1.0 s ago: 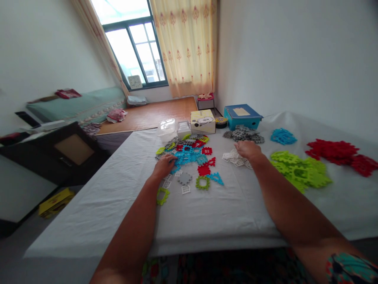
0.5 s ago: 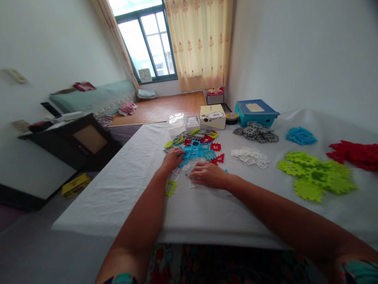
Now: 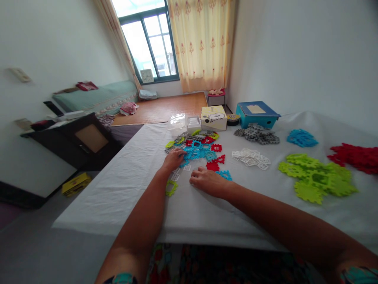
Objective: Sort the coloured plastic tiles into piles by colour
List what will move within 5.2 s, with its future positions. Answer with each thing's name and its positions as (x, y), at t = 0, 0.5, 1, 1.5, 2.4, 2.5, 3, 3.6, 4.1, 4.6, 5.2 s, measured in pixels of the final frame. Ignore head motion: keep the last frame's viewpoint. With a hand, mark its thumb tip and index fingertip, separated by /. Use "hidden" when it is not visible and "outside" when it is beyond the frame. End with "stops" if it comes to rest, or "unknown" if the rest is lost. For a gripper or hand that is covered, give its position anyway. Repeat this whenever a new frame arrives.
small white square tile: (193, 182) (214, 165) (234, 149) hidden hidden hidden hidden hidden hidden hidden hidden
small white square tile: (187, 167) (187, 167) (187, 167) (190, 172) (235, 145) hidden hidden hidden hidden hidden hidden
small white square tile: (175, 177) (175, 177) (175, 177) (175, 177) (175, 177) (175, 177) (175, 177) (175, 177) (175, 177) (186, 187) (229, 149)
small white square tile: (178, 171) (178, 171) (178, 171) (178, 171) (178, 171) (178, 171) (191, 174) (222, 146) hidden hidden hidden
left hand: (183, 156)/(187, 154) (183, 156)/(187, 154) (183, 155)/(187, 154) (183, 155)/(187, 154) (177, 157)/(177, 159) (177, 161)/(173, 164) (188, 161)/(186, 166) (178, 149)/(179, 151) (178, 149)/(179, 150) (181, 150)/(181, 152) (181, 150)/(181, 152)
right hand: (194, 184)/(194, 184) (196, 179)/(196, 179) (232, 143)/(231, 144) (191, 183)/(188, 176) (234, 144)/(232, 141) (230, 145)/(227, 141) (197, 172)/(193, 167) (222, 147)/(218, 145) (205, 162)/(200, 158) (187, 192)/(187, 188) (226, 149)/(224, 149)

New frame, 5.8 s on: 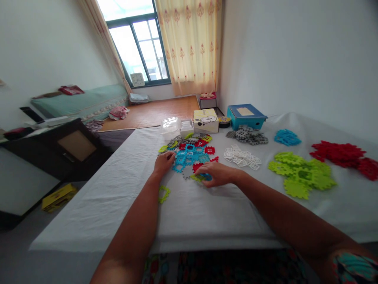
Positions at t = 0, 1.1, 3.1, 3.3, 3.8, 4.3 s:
green square frame tile: (198, 178) (287, 171) hidden hidden hidden hidden
red solid square tile: (198, 168) (198, 168) (198, 168) (198, 168) (198, 171) (258, 143)
right hand: (204, 183)/(197, 178) (285, 177)/(279, 167) (259, 131)/(259, 128) (214, 164)/(210, 163) (199, 178)/(200, 172) (264, 138)/(259, 137)

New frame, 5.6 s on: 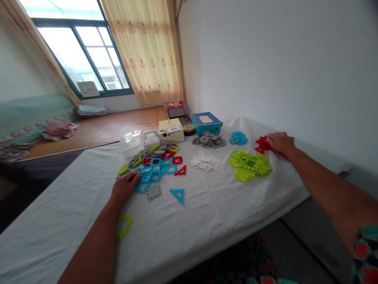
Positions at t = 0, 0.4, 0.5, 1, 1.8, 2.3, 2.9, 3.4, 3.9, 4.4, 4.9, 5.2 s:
red triangle tile: (181, 171) (181, 171) (181, 171) (180, 175) (275, 138) hidden hidden hidden hidden hidden hidden hidden
red square frame tile: (177, 160) (177, 160) (177, 160) (177, 160) (177, 160) (177, 160) (177, 162) (240, 142) hidden hidden hidden hidden
blue triangle tile: (178, 195) (178, 195) (178, 195) (178, 195) (178, 195) (178, 195) (178, 195) (178, 195) (178, 195) (179, 196) (204, 155) (242, 138)
right hand: (269, 141)/(265, 141) (259, 141)/(255, 145) (246, 143)/(242, 145) (182, 179)/(182, 177) (279, 138)/(274, 136) (256, 136)/(251, 132) (180, 164)/(180, 163) (245, 144)/(244, 140) (295, 141)/(294, 138) (178, 200)/(178, 187) (207, 159)/(204, 154) (238, 135)/(240, 132)

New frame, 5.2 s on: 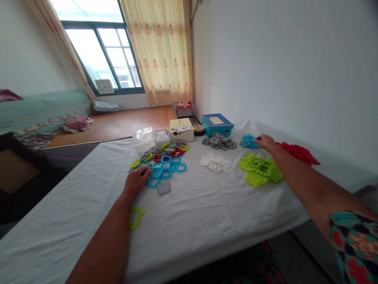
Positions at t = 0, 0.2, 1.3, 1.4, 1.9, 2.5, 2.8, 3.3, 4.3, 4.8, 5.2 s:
blue square frame tile: (154, 182) (154, 182) (203, 152) (219, 144) hidden hidden hidden hidden hidden hidden hidden
blue square frame tile: (181, 167) (181, 167) (181, 167) (181, 167) (181, 167) (181, 167) (181, 170) (220, 157) (208, 181) (251, 141) hidden
blue solid square tile: hidden hidden hidden hidden hidden (174, 170) (174, 170) (209, 159) (195, 181) stops
right hand: (250, 138)/(252, 135) (245, 134)/(246, 131) (204, 156)/(205, 150) (221, 147)/(222, 143) unknown

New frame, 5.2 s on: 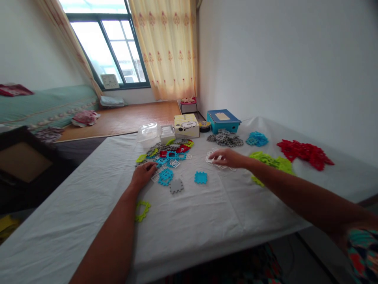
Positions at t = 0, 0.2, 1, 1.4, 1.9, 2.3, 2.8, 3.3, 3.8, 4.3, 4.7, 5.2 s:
blue solid square tile: (201, 177) (199, 178) (264, 138) hidden hidden hidden hidden hidden hidden hidden hidden hidden
small white square tile: (189, 157) (189, 157) (189, 157) (190, 158) (211, 155) hidden hidden hidden hidden hidden hidden hidden
small white square tile: (175, 163) (175, 163) (175, 163) (175, 163) (175, 163) (174, 164) (184, 171) (203, 155) hidden hidden hidden hidden
small white square tile: hidden hidden hidden hidden hidden hidden (184, 168) (185, 168) (187, 162) (210, 148) hidden hidden
blue round-hole tile: (172, 155) (172, 155) (172, 155) (172, 155) (172, 155) (172, 155) (172, 155) (172, 155) (172, 155) (172, 155) (172, 156) (184, 163)
right hand: (214, 163)/(211, 159) (201, 188)/(195, 181) (232, 132)/(231, 130) (189, 161)/(190, 158) (209, 148)/(206, 148) (179, 171)/(171, 168) (183, 177)/(182, 173) (201, 154)/(201, 153) (189, 165)/(186, 165) (208, 146)/(213, 152) (180, 161)/(172, 157) (186, 164)/(184, 163)

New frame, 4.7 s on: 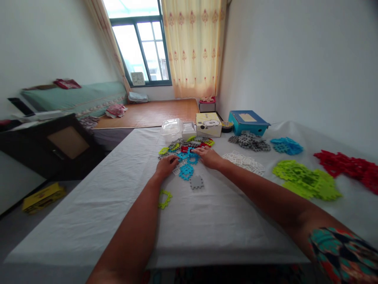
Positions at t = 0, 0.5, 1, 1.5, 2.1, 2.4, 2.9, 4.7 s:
blue round-hole tile: (193, 151) (206, 160) (277, 135) (278, 143) hidden hidden hidden hidden
blue square frame tile: (206, 155) (206, 155) (206, 155) (206, 155) (209, 157) (247, 138) (294, 144) hidden
blue square frame tile: (193, 160) (193, 160) (193, 160) (193, 160) (193, 160) (193, 160) (193, 160) (279, 141)
right hand: (200, 158)/(193, 152) (208, 161)/(205, 160) (272, 133)/(275, 131) (271, 131)/(271, 131) (211, 162)/(211, 158) (249, 142)/(247, 141) (310, 139)/(306, 140) (264, 138)/(264, 135)

